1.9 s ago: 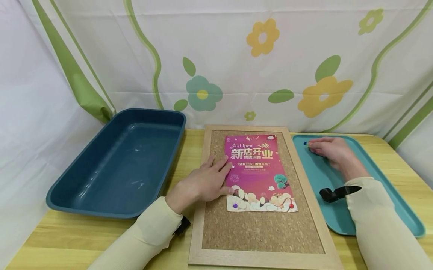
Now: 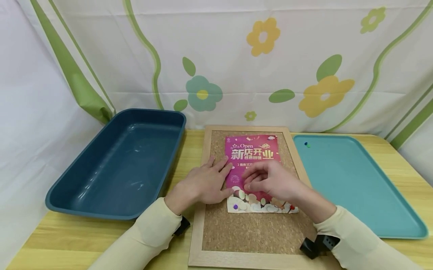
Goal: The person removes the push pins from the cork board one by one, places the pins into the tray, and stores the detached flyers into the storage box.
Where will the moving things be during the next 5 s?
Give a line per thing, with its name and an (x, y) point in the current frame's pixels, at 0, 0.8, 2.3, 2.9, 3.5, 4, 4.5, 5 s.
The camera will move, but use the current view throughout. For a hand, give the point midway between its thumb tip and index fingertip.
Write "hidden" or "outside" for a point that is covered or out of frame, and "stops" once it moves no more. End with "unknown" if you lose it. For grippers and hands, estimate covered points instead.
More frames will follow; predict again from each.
purple push pin: (235, 207) (235, 207) hidden hidden hidden hidden (245, 196) (252, 185)
right hand: (245, 185) (237, 206) (238, 211) (239, 211) (240, 211) (242, 210) (247, 196) (254, 186)

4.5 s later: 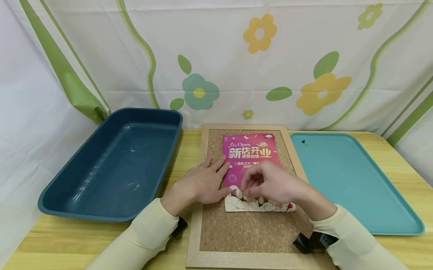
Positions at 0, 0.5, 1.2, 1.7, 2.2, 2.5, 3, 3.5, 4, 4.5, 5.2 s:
purple push pin: (243, 196) (249, 184) (266, 166) (279, 155) (287, 150) (295, 147) (310, 145) (312, 147) (312, 148) stops
right hand: (245, 196) (252, 185) (267, 166) (280, 154) (288, 148) (296, 145) (310, 143) (312, 145) stops

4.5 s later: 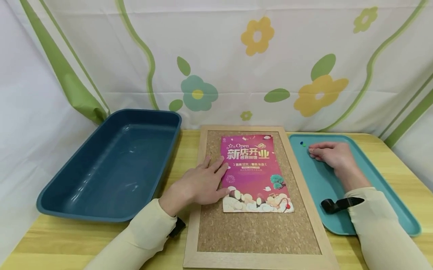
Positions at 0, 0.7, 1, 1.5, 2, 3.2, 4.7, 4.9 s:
right hand: (309, 149) (309, 149) (310, 149) (311, 149) (310, 150) (308, 149) (302, 145) (299, 153)

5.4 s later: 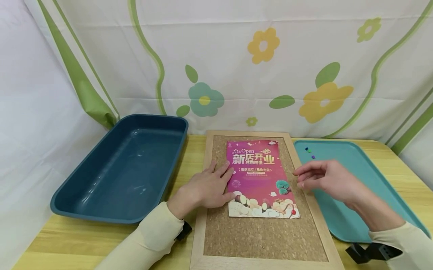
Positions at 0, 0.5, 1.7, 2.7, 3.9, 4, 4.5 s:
red push pin: (294, 212) (294, 212) (293, 212) (293, 213) (292, 203) (293, 201) (298, 185)
right hand: (297, 181) (295, 201) (295, 216) (295, 215) (295, 205) (295, 201) (301, 185)

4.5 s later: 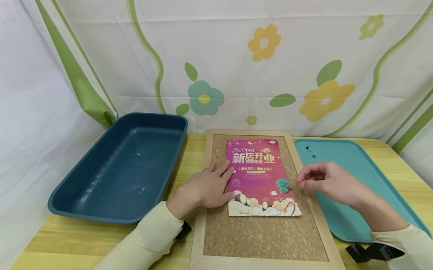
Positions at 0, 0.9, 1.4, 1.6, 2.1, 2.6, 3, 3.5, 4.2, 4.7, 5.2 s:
red push pin: (298, 184) (311, 155) (317, 152) (320, 153) (320, 158) (318, 159) (318, 160) (318, 160) (317, 160) hidden hidden
right hand: (301, 185) (313, 155) (316, 150) (319, 152) (321, 158) (321, 158) (320, 159) (319, 160) (306, 143) (282, 141) (276, 140)

